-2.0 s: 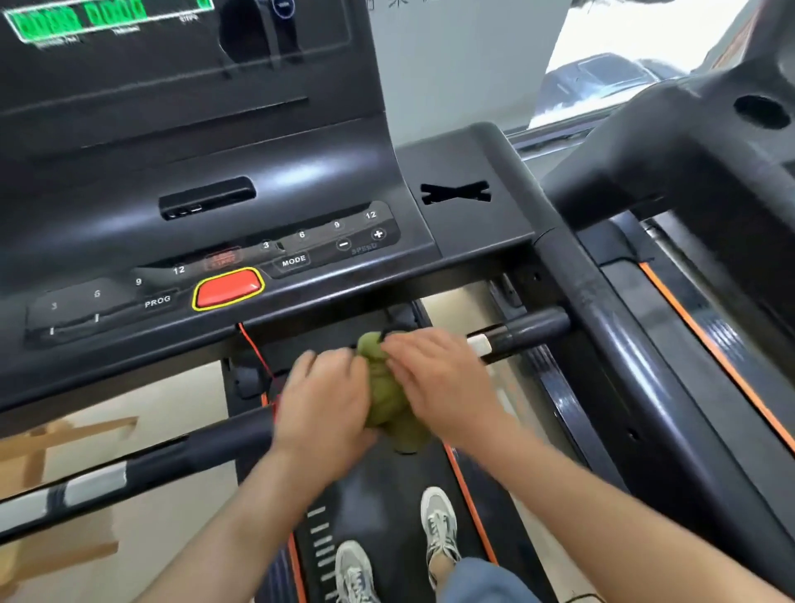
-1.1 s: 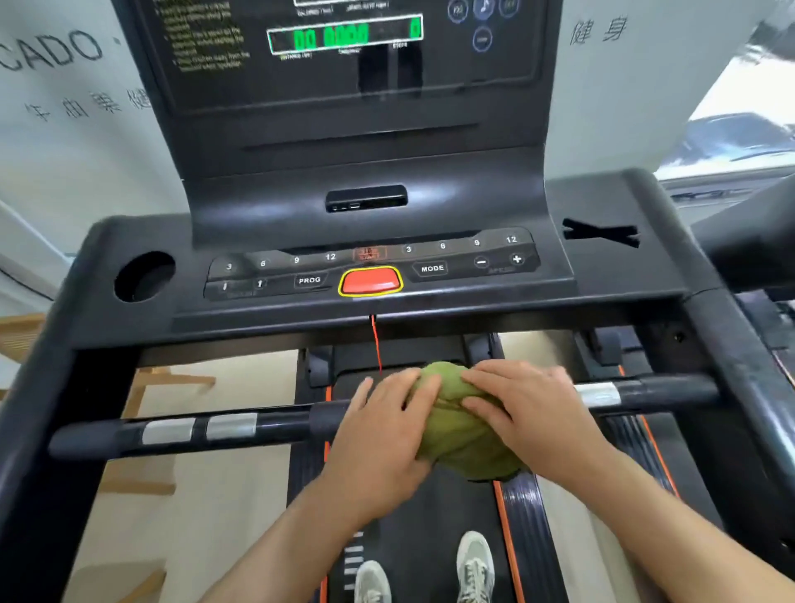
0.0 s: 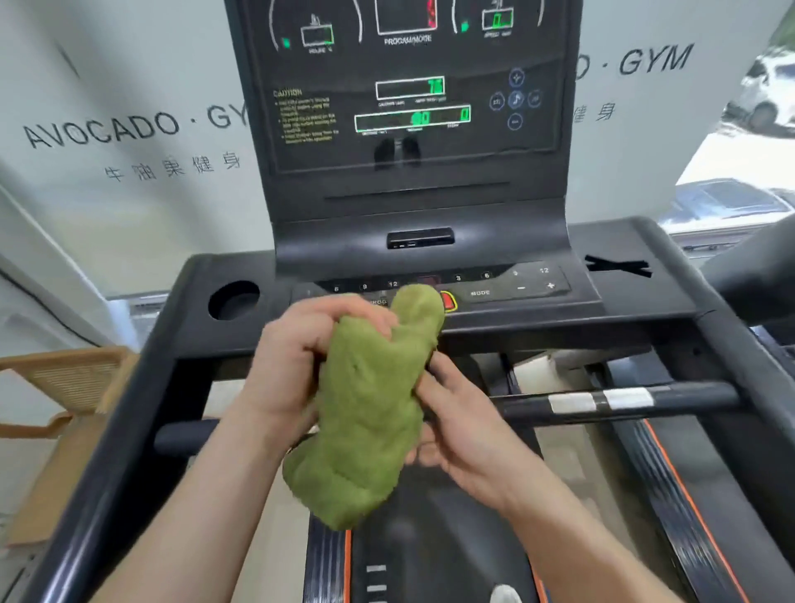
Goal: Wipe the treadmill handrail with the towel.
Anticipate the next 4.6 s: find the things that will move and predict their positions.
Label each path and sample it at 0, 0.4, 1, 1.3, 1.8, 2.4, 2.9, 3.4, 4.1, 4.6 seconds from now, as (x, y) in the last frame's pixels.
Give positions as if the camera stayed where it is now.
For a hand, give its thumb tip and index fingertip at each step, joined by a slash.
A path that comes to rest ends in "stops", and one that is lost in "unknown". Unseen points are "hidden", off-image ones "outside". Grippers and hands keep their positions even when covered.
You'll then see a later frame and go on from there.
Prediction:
green towel: (364, 404) (382, 408) (399, 404) (407, 412) (383, 425) (321, 432) (236, 449) (294, 442) (364, 425) (300, 428)
left hand: (354, 347)/(389, 339) (345, 374)/(365, 362) (377, 364)/(382, 342) (391, 380)/(392, 385) (434, 441)/(416, 407) (422, 458)/(410, 412) (332, 458)/(346, 422) (272, 459)/(260, 400) (300, 389)/(295, 403) (161, 401)/(144, 381)
right hand: (395, 365)/(388, 372) (414, 358)/(423, 363) (438, 345)/(429, 337) (429, 354)/(426, 341) (452, 383)/(475, 406) (453, 385)/(471, 406) (389, 376)/(370, 361) (315, 433)/(319, 406) (415, 394)/(408, 387) (186, 460)/(215, 411)

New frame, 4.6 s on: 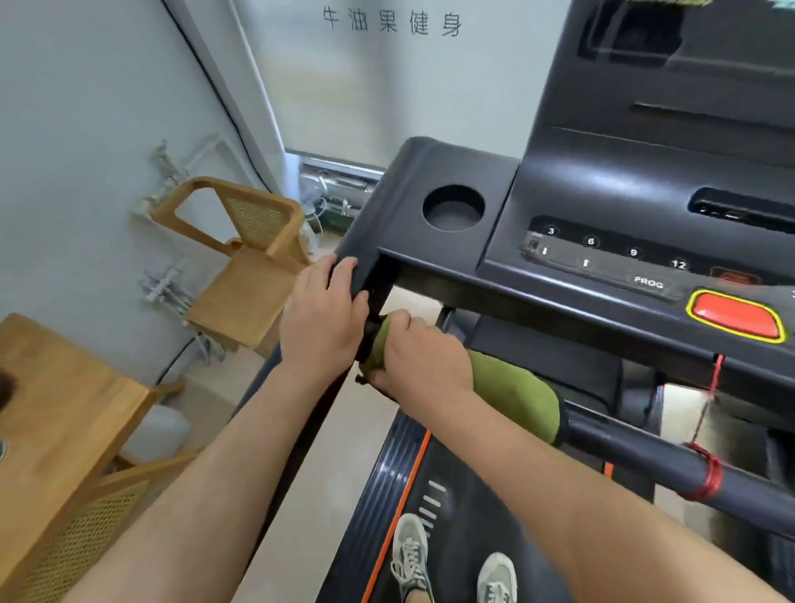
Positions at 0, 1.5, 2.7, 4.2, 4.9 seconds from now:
green towel: (484, 385) (414, 360) (447, 348) (454, 202) (396, 184)
left hand: (360, 294)/(348, 265) (350, 265)/(350, 236) (366, 336)/(361, 308) (429, 132)/(427, 117) (421, 238)/(407, 215)
right hand: (366, 362)/(402, 325) (364, 337)/(395, 330) (380, 303)/(371, 293) (438, 154)/(440, 116) (443, 217)/(441, 208)

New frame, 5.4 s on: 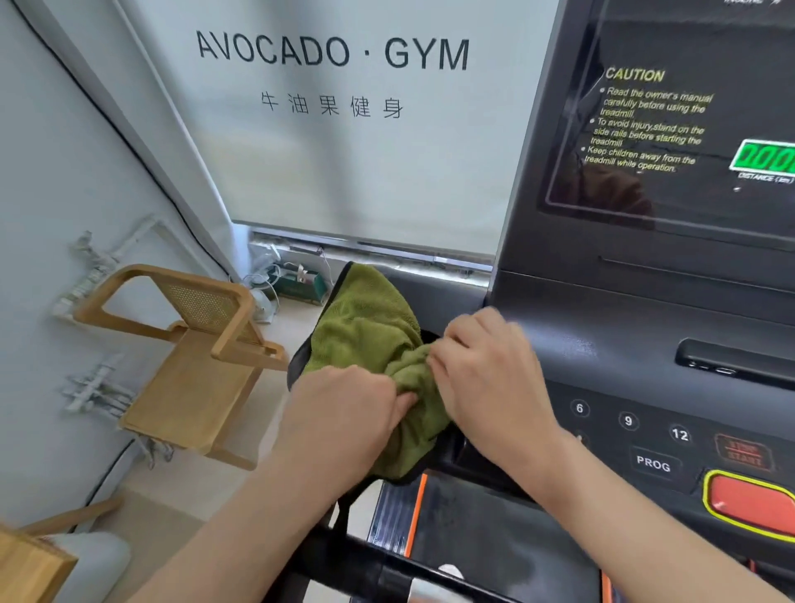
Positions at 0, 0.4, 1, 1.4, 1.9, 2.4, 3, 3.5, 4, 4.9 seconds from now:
green towel: (373, 354) (380, 421) (392, 453) (401, 455) (385, 424) (387, 386) (388, 385) (415, 323) (399, 176) (435, 337)
left hand: (422, 386)/(373, 399) (396, 359)/(400, 342) (370, 422)/(365, 392) (393, 404)/(387, 365) (392, 425)/(369, 378) (407, 394)/(397, 365) (419, 403)/(406, 350) (406, 362)/(389, 318) (307, 147)/(332, 130) (470, 285)/(460, 298)
right hand: (443, 371)/(445, 378) (454, 412)/(449, 413) (405, 393)/(398, 400) (408, 372)/(431, 390) (407, 373)/(430, 396) (447, 374)/(461, 391) (442, 403)/(428, 383) (446, 216)/(431, 217) (505, 42)/(490, 43) (483, 337)/(465, 322)

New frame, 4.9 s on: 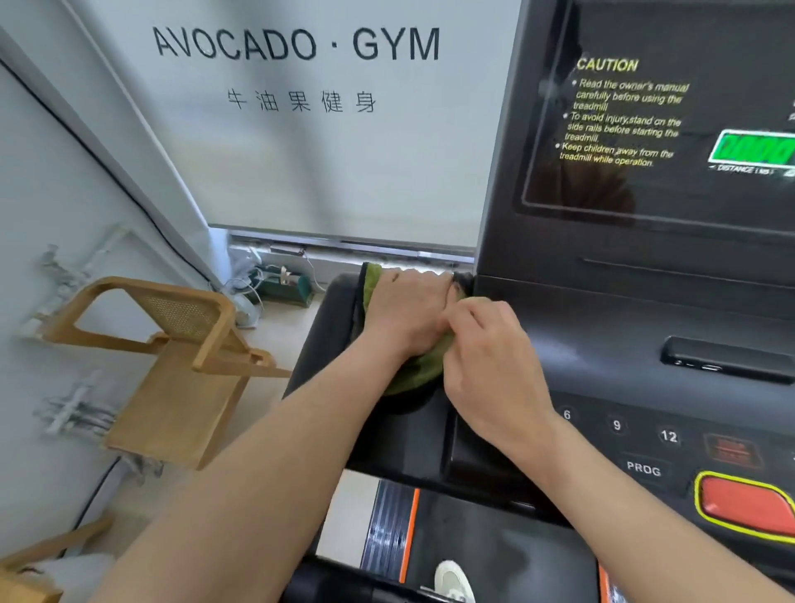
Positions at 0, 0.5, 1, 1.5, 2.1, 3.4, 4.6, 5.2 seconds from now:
green towel: (416, 348) (357, 337) (342, 350) (275, 544) (294, 472) (374, 466) (251, 587) outside
left hand: (450, 290)/(440, 304) (403, 338)/(394, 289) (359, 313)/(331, 277) (299, 521)/(240, 461) (323, 489)/(277, 415) (427, 462)/(422, 403) outside/(205, 531) outside/(194, 573)
right hand: (464, 348)/(446, 332) (376, 286)/(398, 282) (342, 280)/(347, 262) (323, 504)/(301, 441) (354, 542)/(339, 499) (494, 546)/(488, 556) (284, 590)/(269, 533) outside/(246, 589)

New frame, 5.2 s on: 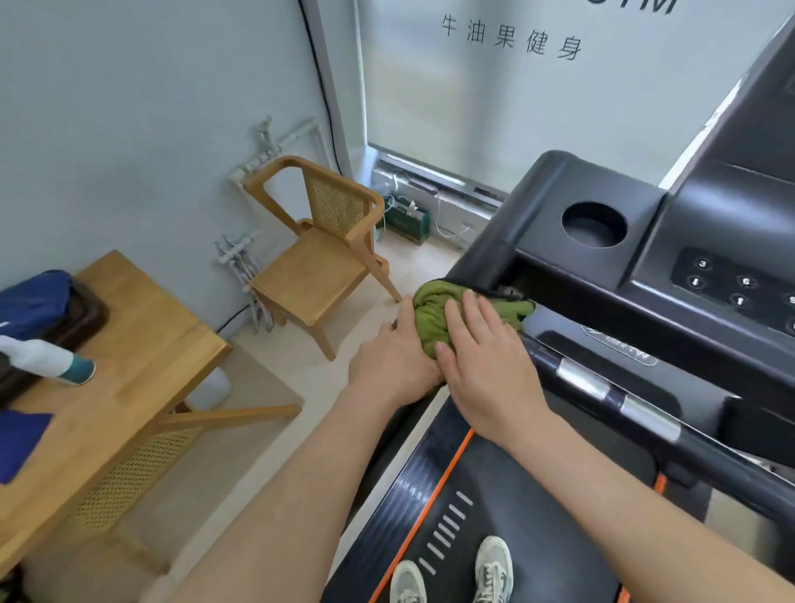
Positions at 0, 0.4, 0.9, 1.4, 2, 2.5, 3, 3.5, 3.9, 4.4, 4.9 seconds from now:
green towel: (441, 317) (397, 397) (460, 318) (394, 420) (385, 428) outside outside (275, 550) (344, 477) (482, 311) (386, 393)
left hand: (449, 351)/(416, 293) (408, 398)/(374, 329) (471, 351)/(448, 253) (411, 427)/(380, 340) (397, 435)/(353, 384) outside/(202, 553) outside (263, 602)/(229, 515) (345, 508)/(296, 427) (486, 302)/(450, 272) (383, 412)/(340, 359)
right hand: (439, 342)/(453, 309) (412, 396)/(430, 341) (471, 332)/(460, 345) (408, 360)/(401, 388) (415, 402)/(368, 412) (283, 580)/outside outside (292, 484)/(310, 438) (351, 423)/(355, 380) (463, 243)/(479, 214) (410, 341)/(410, 325)

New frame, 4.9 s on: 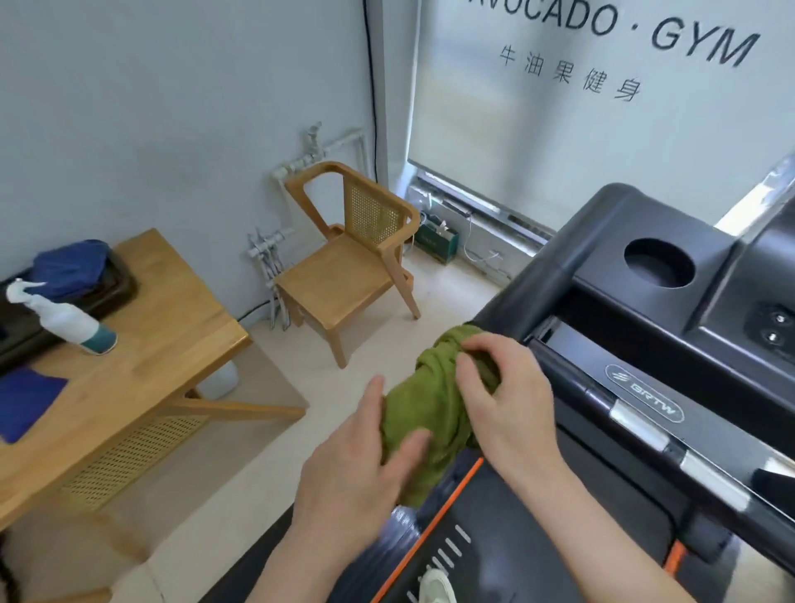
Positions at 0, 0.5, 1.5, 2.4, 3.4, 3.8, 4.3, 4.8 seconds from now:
green towel: (429, 408) (443, 404) (578, 266) (683, 258) (596, 238) (558, 268) (512, 315) (548, 349)
left hand: (426, 427)/(383, 365) (361, 386)/(373, 397) (582, 248)/(544, 233) (720, 217)/(717, 223) (582, 246)/(548, 245) (587, 235)/(542, 259) (529, 290)/(528, 312) (509, 373)/(535, 338)
right hand: (462, 356)/(461, 339) (500, 270)/(493, 290) (599, 239)/(593, 214) (705, 230)/(705, 216) (593, 296)/(607, 274) (575, 271)/(589, 229) (522, 324)/(546, 295) (658, 452)/(637, 439)

